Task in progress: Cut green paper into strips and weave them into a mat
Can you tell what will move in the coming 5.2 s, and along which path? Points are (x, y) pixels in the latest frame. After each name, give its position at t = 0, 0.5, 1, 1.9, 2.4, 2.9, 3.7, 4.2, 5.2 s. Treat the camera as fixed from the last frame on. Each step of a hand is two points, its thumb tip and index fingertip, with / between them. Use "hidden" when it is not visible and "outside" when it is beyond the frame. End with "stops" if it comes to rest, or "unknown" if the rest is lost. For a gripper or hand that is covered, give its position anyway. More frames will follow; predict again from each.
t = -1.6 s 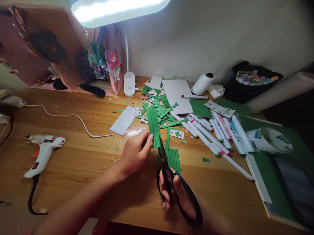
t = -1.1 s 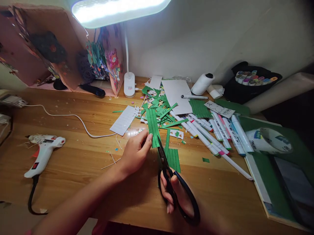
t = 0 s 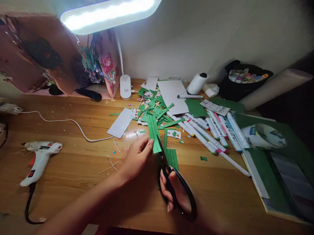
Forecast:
black scissors: (168, 175) (168, 173) (167, 177) (169, 175) (170, 173) (172, 172) (169, 166) (175, 160) (164, 175)
green paper strip: (154, 134) (157, 137) (152, 141) (158, 148) (160, 149) (163, 154) (156, 146) (163, 144) (146, 127)
left hand: (154, 139)/(149, 151) (158, 143)/(151, 154) (153, 139)/(152, 148) (160, 144)/(154, 156) (162, 147)/(156, 159) (165, 151)/(160, 163) (158, 143)/(158, 154) (162, 149)/(159, 160) (149, 139)/(146, 150)
right hand: (170, 172)/(161, 186) (172, 169)/(160, 182) (171, 179)/(160, 187) (167, 171)/(166, 192) (171, 168)/(167, 188) (171, 167)/(165, 186) (167, 161)/(162, 176) (163, 160)/(163, 163) (174, 180)/(156, 188)

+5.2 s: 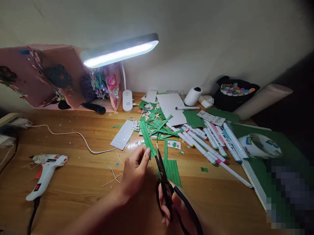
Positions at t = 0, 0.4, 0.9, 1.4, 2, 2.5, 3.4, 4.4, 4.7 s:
green paper strip: (148, 138) (150, 141) (150, 142) (151, 142) (153, 145) (154, 150) (156, 153) (160, 162) (160, 163)
left hand: (150, 150)/(148, 161) (154, 155)/(153, 165) (154, 154)/(153, 166) (155, 152)/(151, 163) (156, 153)/(152, 165) (154, 152)/(150, 162) (158, 154)/(153, 163) (157, 154)/(153, 165) (154, 152)/(151, 163)
right hand: (175, 191)/(159, 200) (181, 192)/(166, 205) (179, 193)/(161, 202) (172, 191)/(160, 201) (170, 188)/(161, 202) (177, 191)/(166, 204) (169, 185)/(163, 197) (169, 185)/(163, 198) (165, 185)/(166, 201)

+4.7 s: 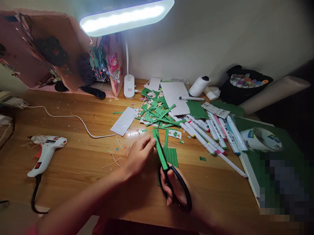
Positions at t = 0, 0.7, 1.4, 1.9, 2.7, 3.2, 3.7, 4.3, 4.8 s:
black scissors: (167, 171) (169, 171) (177, 162) (209, 135) stops
green paper strip: (160, 150) (161, 156) (157, 151) (160, 153) (151, 141) (164, 146) (170, 162) (181, 156) (183, 155)
green paper strip: (166, 141) (166, 141) (166, 141) (166, 141) (179, 140) (184, 137) stops
left hand: (156, 139)/(152, 149) (157, 139)/(152, 150) (153, 134)/(148, 145) (159, 140)/(152, 143) (151, 135)/(146, 139) (166, 147)/(161, 150) (163, 188)/(163, 159) (163, 154)/(160, 150) (162, 145)/(159, 152)
right hand: (164, 170)/(164, 184) (168, 170)/(166, 187) (182, 159)/(169, 168) (206, 137)/(210, 135) (174, 152)/(176, 152) (169, 153)/(167, 150) (177, 164)/(179, 168) (181, 154)/(180, 157) (170, 152)/(170, 153)

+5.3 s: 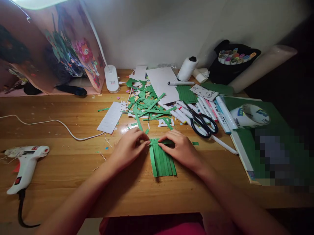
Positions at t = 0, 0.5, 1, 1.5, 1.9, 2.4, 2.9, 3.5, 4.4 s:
green paper strip: (171, 142) (169, 142) (164, 140) (165, 141) (168, 141) (168, 142) (169, 143) (168, 142) (167, 139)
left hand: (150, 142)/(148, 143) (151, 145)/(153, 148) (154, 143)/(151, 146) (154, 143)/(153, 145) (154, 143)/(152, 146) (155, 145)/(152, 147) (154, 143)/(152, 144) (158, 147)/(156, 146) (159, 143)/(156, 144)
right hand: (160, 144)/(160, 144) (160, 144)/(158, 138) (160, 166)/(156, 142) (159, 155)/(155, 142) (160, 141)/(158, 137) (161, 139)/(160, 136) (167, 145)/(164, 143) (165, 142)/(164, 145) (166, 151)/(160, 130)

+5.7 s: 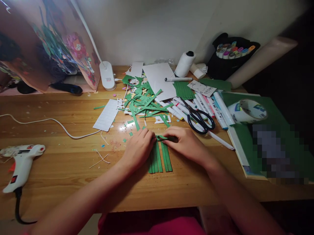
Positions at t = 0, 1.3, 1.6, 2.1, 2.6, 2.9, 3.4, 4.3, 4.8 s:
left hand: (155, 138)/(153, 140) (159, 147)/(158, 144) (159, 147)/(164, 144) (160, 139)/(159, 143) (159, 139)/(159, 143) (159, 139)/(160, 143) (160, 140)/(160, 142) (160, 144)/(163, 141) (162, 164)/(167, 152)
right hand: (165, 140)/(161, 140) (165, 139)/(163, 140) (167, 138)/(167, 137) (167, 142)/(165, 137) (167, 152)/(164, 142) (167, 150)/(163, 139) (168, 141)/(164, 139) (173, 138)/(167, 138) (163, 139)/(161, 138)

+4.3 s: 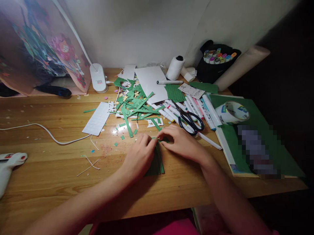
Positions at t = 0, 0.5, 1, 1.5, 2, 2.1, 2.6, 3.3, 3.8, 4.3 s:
green paper strip: (156, 140) (150, 139) (145, 140) (145, 142) (135, 143) (136, 142) (140, 144) stops
green paper strip: (156, 124) (156, 124) (156, 124) (156, 124) (156, 124) (156, 124) (158, 127) (152, 145) stops
slitted green paper mat: (155, 159) (149, 154) (149, 154) (149, 155) (149, 155) (149, 155) (150, 154) (149, 160) stops
left hand: (151, 147)/(155, 144) (153, 168)/(158, 155) (155, 168)/(159, 155) (154, 168)/(157, 156) (155, 169)/(158, 155) (155, 169)/(158, 155) (154, 168)/(158, 156) (131, 143)/(132, 145) (139, 164)/(144, 156) (139, 163)/(143, 155)
right hand: (164, 141)/(159, 140) (155, 142)/(153, 141) (156, 142)/(154, 141) (144, 145)/(144, 144) (148, 142)/(147, 144) (150, 142)/(150, 145) (158, 130)/(157, 127) (151, 146)/(148, 148) (147, 147)/(145, 149) (148, 148)/(145, 147)

